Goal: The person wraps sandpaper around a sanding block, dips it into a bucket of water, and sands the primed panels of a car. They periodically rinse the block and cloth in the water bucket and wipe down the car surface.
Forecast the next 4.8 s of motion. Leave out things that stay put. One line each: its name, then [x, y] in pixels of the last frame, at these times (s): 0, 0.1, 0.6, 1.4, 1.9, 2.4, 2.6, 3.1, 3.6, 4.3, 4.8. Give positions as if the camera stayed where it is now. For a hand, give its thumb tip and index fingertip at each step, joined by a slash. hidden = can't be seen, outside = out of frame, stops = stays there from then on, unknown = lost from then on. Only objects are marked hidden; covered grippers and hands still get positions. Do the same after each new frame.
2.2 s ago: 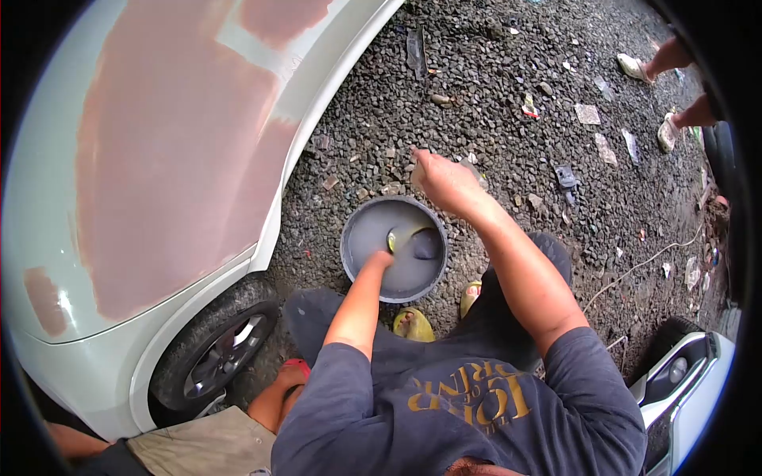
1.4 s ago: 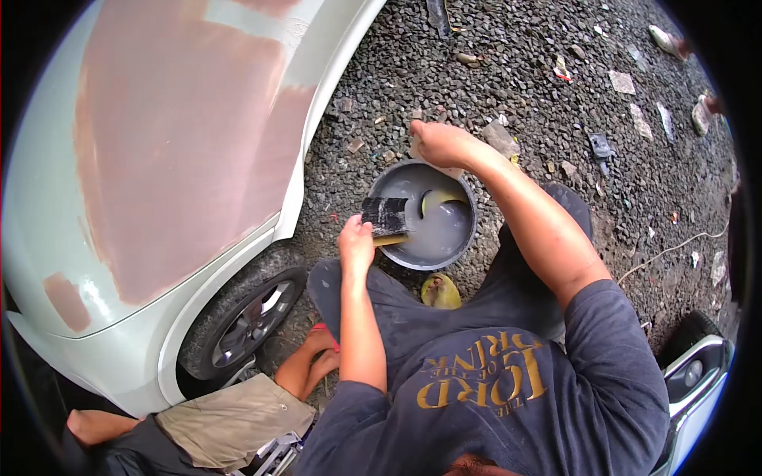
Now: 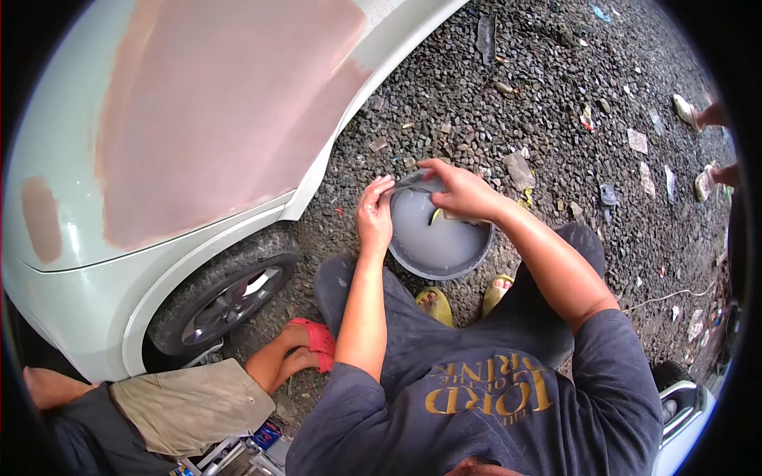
black sandpaper sheet: [408, 182] [398, 179] [421, 157] [425, 213] [393, 202] [392, 203] [392, 205] [388, 205] [392, 186] [393, 179] [382, 192]
white sanding block: [464, 217] [473, 214] [470, 195] [408, 179] [392, 170] [392, 173] [392, 175] [388, 181] [386, 185] [389, 176] [382, 192]
left hand: [391, 195]/[391, 184] [381, 194]/[384, 181] [406, 209]/[403, 175] [406, 188]/[417, 179] [366, 183]/[386, 171] [369, 181]/[388, 167] [371, 182]/[388, 169] [378, 185]/[383, 172] [381, 184]/[386, 176] [376, 185]/[377, 169] [380, 180]/[376, 175]
right hand: [436, 191]/[423, 171] [437, 183]/[429, 177] [431, 150]/[435, 155] [406, 160]/[412, 149] [406, 197]/[403, 159] [404, 203]/[403, 159] [403, 205]/[403, 162] [408, 194]/[406, 150] [403, 217]/[401, 170] [399, 195]/[391, 176] [400, 210]/[395, 183]

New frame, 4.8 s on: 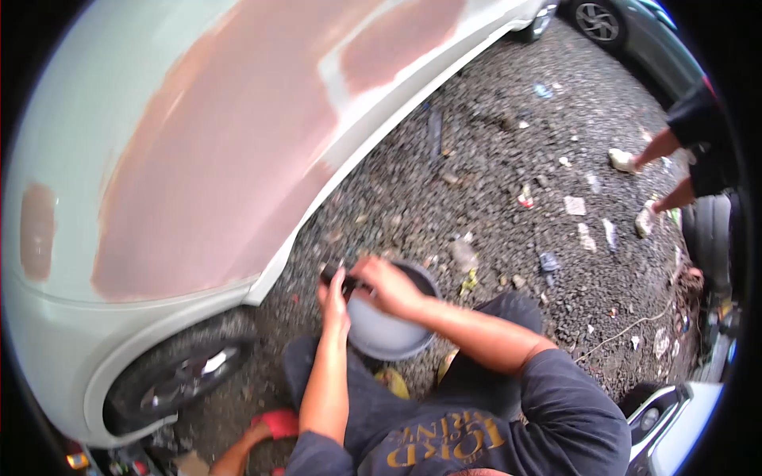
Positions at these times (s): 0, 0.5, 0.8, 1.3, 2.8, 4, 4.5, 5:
black sandpaper sheet: [342, 281] [351, 268] [353, 269] [357, 274] [334, 282] [375, 319] [373, 325] [368, 311]
white sanding block: [342, 281] [351, 268] [353, 269] [357, 274] [334, 282] [375, 319] [371, 311] [367, 303]
yellow and gray cloth: [390, 311] [390, 311] [390, 311] [390, 311] [390, 311] [377, 292] [361, 304] [358, 308]
left hand: [340, 270]/[336, 266] [338, 274]/[344, 268] [342, 275]/[343, 271] [347, 275]/[347, 281] [314, 269]/[324, 267] [380, 297]/[376, 287] [387, 304]/[379, 284] [388, 307]/[385, 287]
right hand: [359, 297]/[354, 273] [364, 279]/[366, 263] [368, 273]/[365, 255] [363, 294]/[367, 262] [406, 332]/[381, 299] [364, 275]/[365, 272] [354, 328]/[366, 289] [364, 315]/[354, 292]

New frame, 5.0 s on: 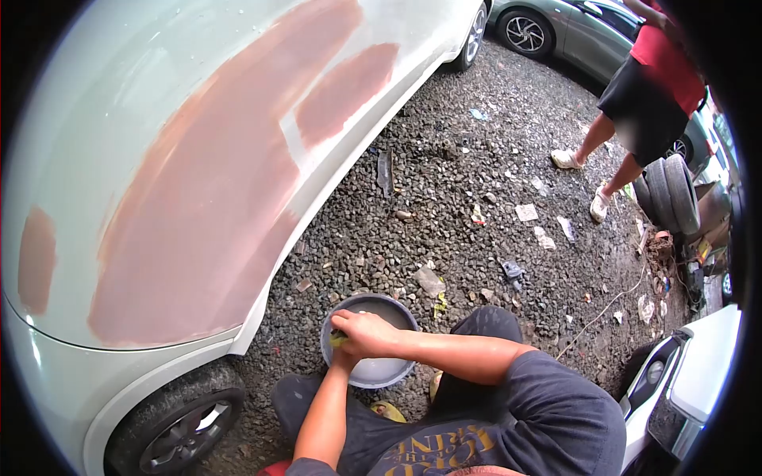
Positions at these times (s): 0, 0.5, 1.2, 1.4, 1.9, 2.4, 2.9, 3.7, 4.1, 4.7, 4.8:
black sandpaper sheet: [349, 345] [340, 329] [345, 331] [340, 332] [334, 328] [343, 330] [346, 329] [345, 321] [358, 317] [363, 285] [361, 280]
white sanding block: [346, 337] [340, 329] [345, 331] [340, 332] [334, 328] [343, 330] [346, 329] [345, 321] [358, 317] [363, 285] [361, 280]
yellow and gray cloth: [339, 338] [358, 313] [365, 330] [367, 334] [371, 343] [399, 353] [404, 360] [395, 357] [147, 174] [88, 304] [95, 325]
left hand: [367, 339]/[360, 321] [340, 314]/[330, 314] [326, 312]/[334, 324] [318, 313]/[331, 318] [311, 309]/[320, 310] [333, 309]/[329, 313] [347, 312]/[342, 306] [341, 299]/[341, 305] [352, 298]/[344, 295] [343, 267]/[352, 279] [339, 266]/[349, 271]
right hand: [346, 344]/[333, 324] [348, 296]/[359, 296] [388, 367]/[391, 363] [391, 368]/[389, 364] [355, 339]/[366, 334] [383, 365]/[388, 359] [391, 380]/[395, 364] [392, 364]/[387, 353] [144, 212]/[123, 200] [101, 302]/[86, 313] [118, 317]/[108, 335]

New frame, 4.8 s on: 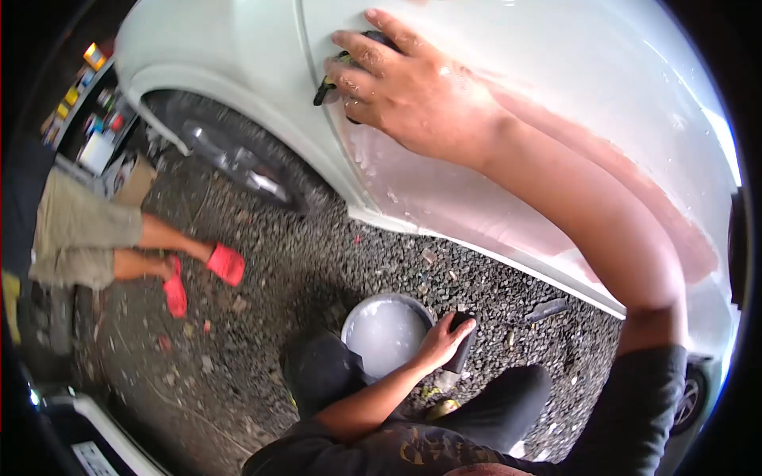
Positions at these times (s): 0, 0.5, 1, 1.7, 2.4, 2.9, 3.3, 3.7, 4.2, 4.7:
black sandpaper sheet: [460, 343] [460, 349] [444, 344] hidden hidden [452, 202] [456, 201] [441, 194] [415, 193] [443, 197]
white sanding block: [460, 343] [460, 349] [444, 344] hidden hidden [452, 202] [456, 201] [441, 194] [415, 193] [443, 197]
yellow and gray cloth: [349, 69] [491, 241] hidden hidden hidden hidden hidden hidden hidden hidden
left hand: [472, 321]/[466, 325] [461, 330]/[453, 329] [436, 325]/[432, 322] [407, 339]/[396, 339] unknown
right hand: [377, 106]/[346, 92] [509, 261]/[495, 245] unknown

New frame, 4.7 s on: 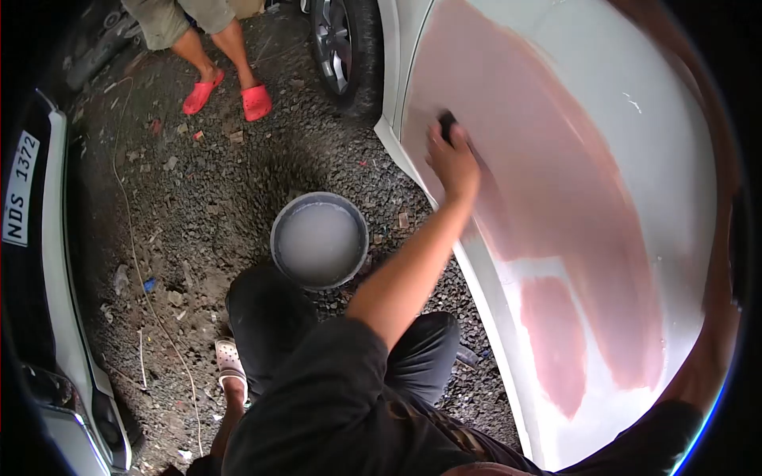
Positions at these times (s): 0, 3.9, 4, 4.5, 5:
black sandpaper sheet: [455, 133] hidden [479, 130] [473, 125] [436, 95]
white sanding block: [455, 133] hidden [479, 130] [473, 125] [436, 95]

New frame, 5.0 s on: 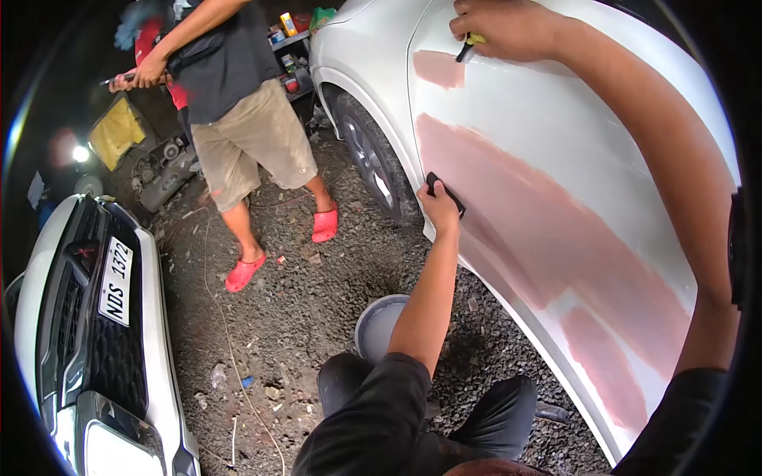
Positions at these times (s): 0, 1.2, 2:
black sandpaper sheet: [446, 195] [463, 213] [477, 220]
white sanding block: [446, 195] [463, 213] [477, 220]
left hand: [442, 185]/[435, 186] [467, 211]/[457, 210] [467, 212]/[457, 211]

